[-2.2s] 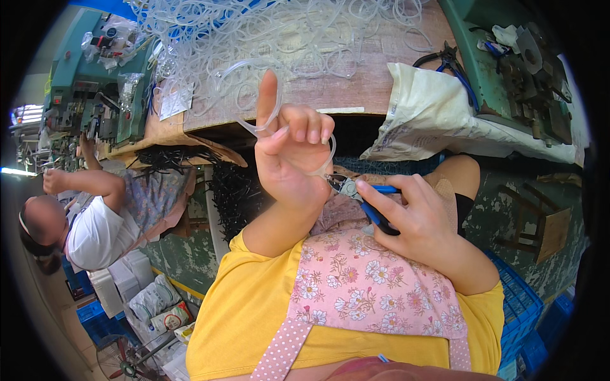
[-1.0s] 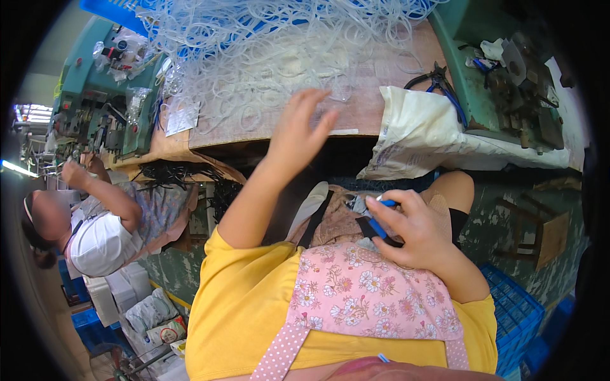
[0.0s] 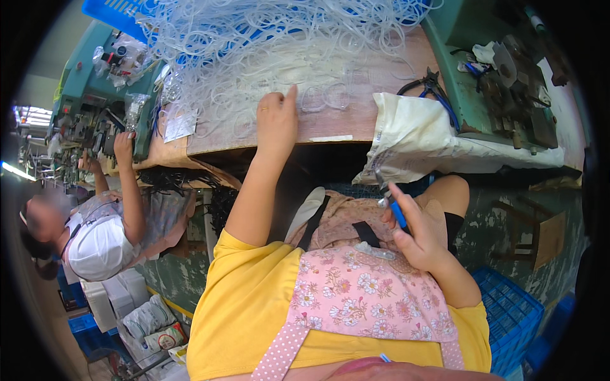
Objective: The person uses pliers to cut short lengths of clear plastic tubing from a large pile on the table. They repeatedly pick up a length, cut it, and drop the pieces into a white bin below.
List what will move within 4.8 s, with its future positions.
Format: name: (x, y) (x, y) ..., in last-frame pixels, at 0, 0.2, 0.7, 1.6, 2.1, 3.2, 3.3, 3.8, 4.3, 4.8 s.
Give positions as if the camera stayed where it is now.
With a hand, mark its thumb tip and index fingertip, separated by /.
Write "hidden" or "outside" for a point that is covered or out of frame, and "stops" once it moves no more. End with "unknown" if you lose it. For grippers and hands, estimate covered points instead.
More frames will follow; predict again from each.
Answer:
blue-handled cutting pliers: (393, 202) (403, 186) (354, 208) (362, 201) (355, 209) (361, 217) (356, 222) (366, 215) (372, 218) (355, 202)
looped clear plastic tubing: (294, 93) (276, 103) (281, 136) (283, 139) (273, 149) (353, 184) (357, 176) hidden hidden hidden
looped clear plastic tubing: hidden hidden hidden hidden hidden hidden hidden hidden (292, 102) (276, 137)
left hand: (291, 108)/(293, 87) (265, 104)/(270, 98) (250, 142)/(269, 137) (265, 160)/(271, 115) (259, 167)/(257, 121) (354, 145)/(344, 106) (356, 119)/(344, 89) (292, 109)/(284, 96) (317, 121)/(292, 89) (252, 157)/(264, 106)
right hand: (388, 238)/(388, 187) (381, 231)/(396, 162) (365, 238)/(348, 201) (372, 233)/(361, 187) (370, 241)/(349, 200) (372, 244)/(357, 209) (369, 248)/(351, 214) (375, 244)/(364, 205) (375, 250)/(370, 203) (366, 228)/(350, 193)

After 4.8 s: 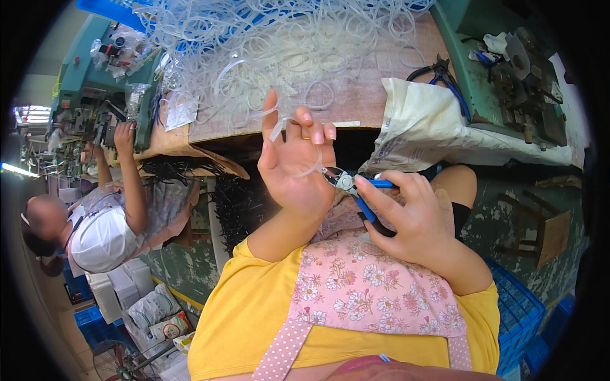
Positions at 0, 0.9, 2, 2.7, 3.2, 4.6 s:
blue-handled cutting pliers: (363, 191) (368, 197) (367, 200) (371, 205) (377, 205) (367, 190)
looped clear plastic tubing: (279, 122) (309, 115) (286, 122) hidden hidden hidden
looped clear plastic tubing: hidden hidden hidden hidden (272, 76) (285, 118)
left hand: (253, 144)/(266, 90) (277, 127)/(314, 90) (238, 124)/(272, 81) (345, 106)/(329, 93) (278, 77)/(269, 72) (276, 137)/(272, 95)
right hand: (374, 219)/(358, 182) (384, 214)/(362, 187) (381, 228)/(363, 190) (381, 236)/(367, 196) (382, 238)/(373, 195) (379, 217)/(361, 181)

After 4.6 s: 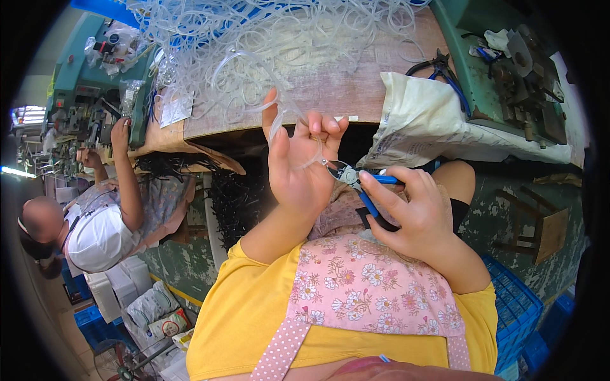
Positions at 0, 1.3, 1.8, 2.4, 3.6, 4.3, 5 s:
blue-handled cutting pliers: (366, 187) (369, 195) (396, 199) (377, 162) (360, 198) (366, 207) (397, 198)
looped clear plastic tubing: (281, 112) (330, 114) (367, 197) (339, 139) (291, 125) (335, 126) hidden
left hand: (272, 133)/(268, 89) (306, 120)/(334, 92) (362, 203)/(322, 114) (358, 150)/(347, 107) (253, 102)/(297, 68) (300, 102)/(341, 90) (275, 37)/(269, 32)
right hand: (378, 214)/(360, 177) (389, 218)/(369, 186) (408, 250)/(382, 172) (372, 206)/(373, 134) (380, 217)/(355, 193) (385, 227)/(360, 199) (399, 223)/(388, 179)

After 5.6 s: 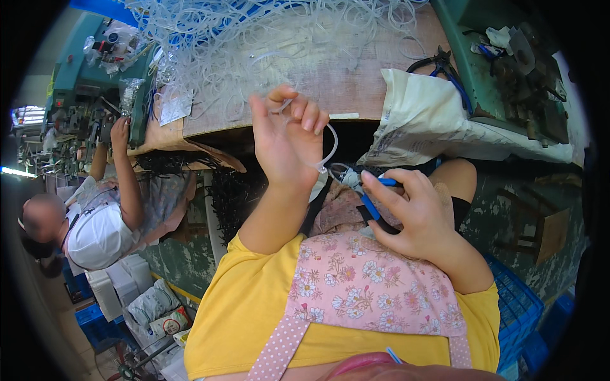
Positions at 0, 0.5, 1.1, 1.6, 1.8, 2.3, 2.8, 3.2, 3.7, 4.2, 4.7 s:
blue-handled cutting pliers: (368, 190) (362, 197) (363, 194) (378, 195) (366, 206) (369, 208) (402, 155) (414, 133) (361, 195) (363, 197) (366, 195)
looped clear plastic tubing: (291, 110) (286, 123) (314, 118) (347, 116) (355, 123) (362, 147) (373, 156) (354, 138) (280, 126) (279, 129) (297, 115)
left hand: (244, 98)/(284, 95) (228, 117)/(281, 117) (279, 88)/(322, 105) (316, 84)/(354, 109) (329, 92)/(370, 106) (314, 100)/(369, 116) (343, 156)/(323, 109) (371, 170)/(347, 107) (242, 117)/(265, 68) (236, 123)/(261, 66) (257, 97)/(309, 54)
right hand: (378, 220)/(364, 178) (378, 228)/(358, 190) (390, 212)/(358, 190) (389, 226)/(374, 182) (385, 231)/(360, 196) (386, 241)/(363, 198) (429, 207)/(390, 141) (425, 189)/(404, 122) (376, 226)/(358, 186) (380, 227)/(358, 188) (387, 215)/(360, 191)

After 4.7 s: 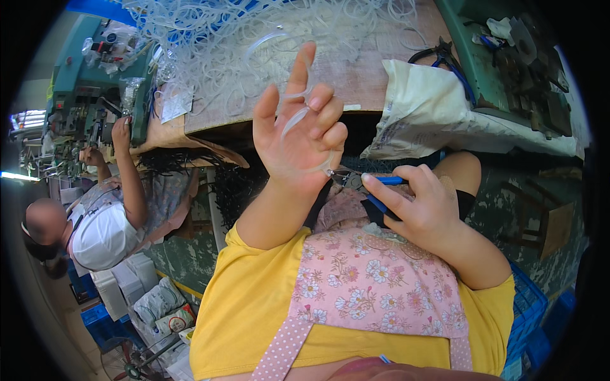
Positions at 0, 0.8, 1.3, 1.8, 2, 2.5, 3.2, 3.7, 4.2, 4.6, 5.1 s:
blue-handled cutting pliers: (370, 188) (388, 190) (385, 194) (389, 131) (342, 88) (348, 62) (401, 115) (367, 174) (361, 176) (373, 168) (378, 182)
looped clear plastic tubing: (297, 107) (340, 116) hidden hidden hidden hidden hidden hidden hidden hidden hidden
looped clear plastic tubing: hidden hidden hidden hidden (323, 58) (314, 60) (237, 56) (278, 101) (278, 108) (336, 95) (357, 106)
left hand: (257, 89)/(308, 46) (324, 100)/(337, 80) (320, 49)/(327, 38) (313, 74)/(316, 72) (308, 70)/(313, 66) (329, 62)/(295, 49) (252, 50)/(223, 34) (248, 119)/(274, 78) (248, 125)/(266, 80) (302, 90)/(345, 75) (299, 95)/(359, 88)
right hand: (391, 207)/(364, 183) (397, 213)/(379, 176) (396, 221)/(380, 180) (390, 158)/(381, 112) (350, 114)/(342, 76) (348, 78)/(326, 58) (394, 139)/(385, 109) (380, 204)/(361, 163) (379, 209)/(355, 167) (401, 185)/(370, 162) (393, 213)/(370, 172)

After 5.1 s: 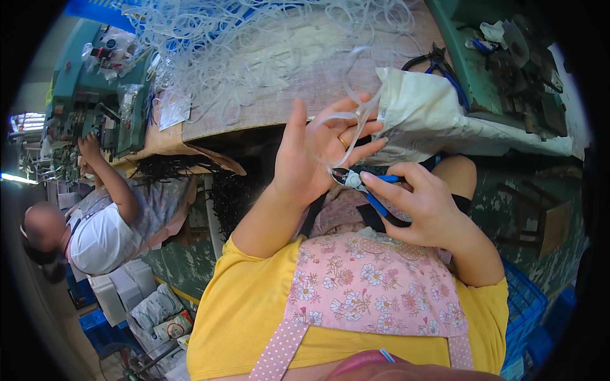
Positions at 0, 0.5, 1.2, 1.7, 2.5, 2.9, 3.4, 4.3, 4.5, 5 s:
blue-handled cutting pliers: (372, 189) (383, 175) (358, 194) (370, 200) (365, 101) (371, 102) (397, 139) (353, 186) (362, 183) (364, 197)
looped clear plastic tubing: (351, 114) (282, 119) (287, 120) hidden hidden hidden hidden hidden hidden hidden
looped clear plastic tubing: hidden hidden hidden hidden (321, 108) (315, 94) (268, 107) (286, 113) (319, 113) (341, 126)
left hand: (294, 105)/(352, 97) (260, 116)/(271, 76) (243, 120)/(284, 73) (296, 80)/(298, 71) (309, 119)/(319, 103) (297, 129)/(253, 99) (258, 120)/(256, 82) (261, 125)/(281, 88) (290, 113)/(321, 91) (267, 140)/(309, 86)
right hand: (387, 219)/(363, 178) (384, 220)/(381, 153) (378, 223)/(353, 185) (387, 231)/(366, 190) (357, 126)/(345, 109) (360, 129)/(348, 105) (373, 168)/(379, 120) (377, 207)/(347, 179) (385, 199)/(353, 180) (382, 229)/(357, 184)

